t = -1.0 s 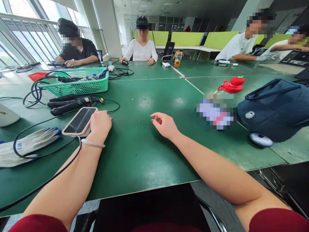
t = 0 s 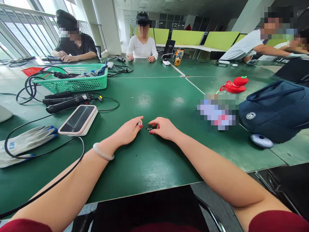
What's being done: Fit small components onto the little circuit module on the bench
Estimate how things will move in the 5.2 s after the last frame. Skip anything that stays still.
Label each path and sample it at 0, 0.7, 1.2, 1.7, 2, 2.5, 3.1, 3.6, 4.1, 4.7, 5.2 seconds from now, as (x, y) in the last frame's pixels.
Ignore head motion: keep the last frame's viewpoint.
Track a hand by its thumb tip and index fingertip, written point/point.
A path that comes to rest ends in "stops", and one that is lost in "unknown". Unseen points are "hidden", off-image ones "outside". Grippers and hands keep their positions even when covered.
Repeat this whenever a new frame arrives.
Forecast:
small blue circuit module: (140, 124) (144, 129) (140, 122) (143, 124) (145, 125) (146, 125) (146, 126) (148, 124) (149, 125) (148, 127) (146, 128)
left hand: (143, 125)/(143, 129) (146, 129)/(149, 132) (142, 124)/(145, 120) (141, 126)/(146, 122) (145, 127)/(146, 123) (146, 128)/(147, 123) (148, 130)/(149, 118) (140, 118)/(147, 119) (137, 123)/(146, 121) (144, 126)/(145, 117) (146, 131)/(150, 118)
right hand: (150, 132)/(148, 126) (153, 129)/(153, 130) (149, 132)/(148, 133) (149, 129)/(148, 130) (149, 126)/(148, 127) (148, 124)/(148, 128) (147, 124)/(148, 129) (149, 121)/(151, 125) (149, 122)/(150, 126) (149, 123)/(150, 127) (147, 126)/(148, 130)

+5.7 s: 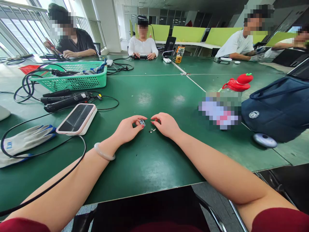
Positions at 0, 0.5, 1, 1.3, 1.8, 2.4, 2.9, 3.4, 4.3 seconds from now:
small blue circuit module: (142, 122) (143, 123) (144, 125) (143, 126) (144, 126) (145, 128) (145, 128) (146, 129) (143, 125)
left hand: (143, 126)/(147, 119) (143, 125)/(145, 120) (146, 129)/(144, 125) (147, 131)/(144, 125) (145, 130)/(144, 125) (147, 132)/(145, 127) (148, 133)/(147, 128) (147, 134)/(147, 128) (146, 128)/(143, 124)
right hand: (153, 121)/(151, 121) (152, 120)/(152, 123) (146, 124)/(146, 127) (146, 125)/(146, 127) (154, 131)/(155, 128) (150, 127)/(150, 129) (149, 128)/(148, 130) (147, 131)/(151, 128) (149, 126)/(148, 128)

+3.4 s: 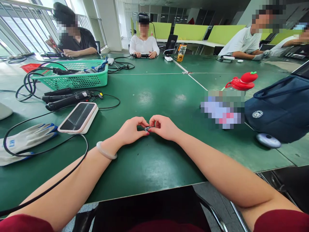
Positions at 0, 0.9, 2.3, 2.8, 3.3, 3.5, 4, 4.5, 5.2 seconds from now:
small blue circuit module: (147, 128) (145, 124) (145, 121) (146, 122) (147, 125) stops
left hand: (149, 133)/(148, 127) (147, 127)/(144, 123) (148, 124)/(144, 120) (149, 127)/(145, 122) (149, 130)/(146, 124) stops
right hand: (148, 130)/(152, 128) (151, 125)/(149, 127) (153, 126)/(150, 122) (153, 128)/(154, 130) (155, 127)/(155, 130) (155, 126)/(154, 129) (154, 123)/(154, 125) (156, 123)/(156, 126) (151, 124)/(150, 127)

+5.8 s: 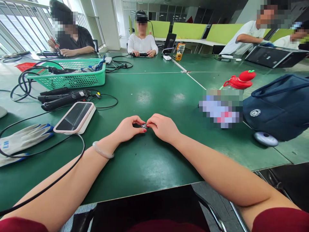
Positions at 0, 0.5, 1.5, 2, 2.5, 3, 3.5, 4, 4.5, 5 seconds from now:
small blue circuit module: (144, 126) (144, 123) hidden hidden hidden hidden hidden (138, 117) (140, 117) (141, 121)
left hand: (147, 131)/(144, 125) (148, 125)/(147, 119) (104, 117)/(106, 117) (105, 116)/(108, 116) (103, 113)/(105, 112) (107, 113)/(108, 110) (111, 112)/(112, 110) (140, 118)/(142, 118) stops
right hand: (149, 123)/(147, 126) (145, 126)/(148, 124) (149, 124)/(149, 123) (150, 123)/(150, 124) (151, 123)/(150, 123) (151, 124)/(149, 124) (149, 127)/(147, 126) (149, 131)/(150, 125) (152, 123)/(152, 126) (152, 125)/(149, 123)

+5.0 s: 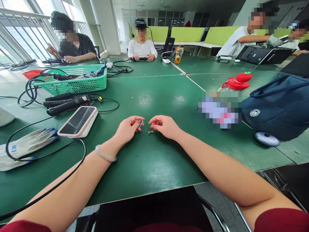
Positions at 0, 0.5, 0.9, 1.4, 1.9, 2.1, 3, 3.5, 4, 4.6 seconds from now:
small blue circuit module: (141, 124) (147, 125) (147, 126) (146, 127) (141, 124) (141, 125) (141, 125) (142, 128) stops
left hand: (141, 122)/(144, 120) (146, 128)/(148, 121) (147, 129)/(149, 123) (147, 130)/(149, 121) (143, 128)/(146, 123) (143, 128)/(145, 124) (144, 129)/(144, 124) (146, 132)/(143, 126) (149, 134)/(144, 128) (146, 131)/(142, 126)
right hand: (152, 127)/(149, 125) (152, 126)/(149, 115) (151, 127)/(148, 114) (150, 127)/(146, 114) (150, 131)/(150, 129) (150, 129)/(151, 131) (152, 129)/(152, 132) (152, 126)/(150, 130) (147, 129)/(146, 130) (150, 131)/(151, 132)

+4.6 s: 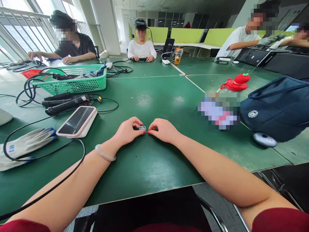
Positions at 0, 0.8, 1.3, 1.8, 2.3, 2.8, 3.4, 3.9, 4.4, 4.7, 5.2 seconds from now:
right hand: (149, 131)/(150, 133) (148, 129)/(148, 131) (146, 130)/(147, 131) (149, 126)/(147, 129) (146, 134)/(147, 135) (148, 134)/(146, 132) (148, 132)/(147, 134) (148, 132)/(147, 134) (149, 130)/(147, 132) (152, 125)/(149, 128) (149, 124)/(144, 120)

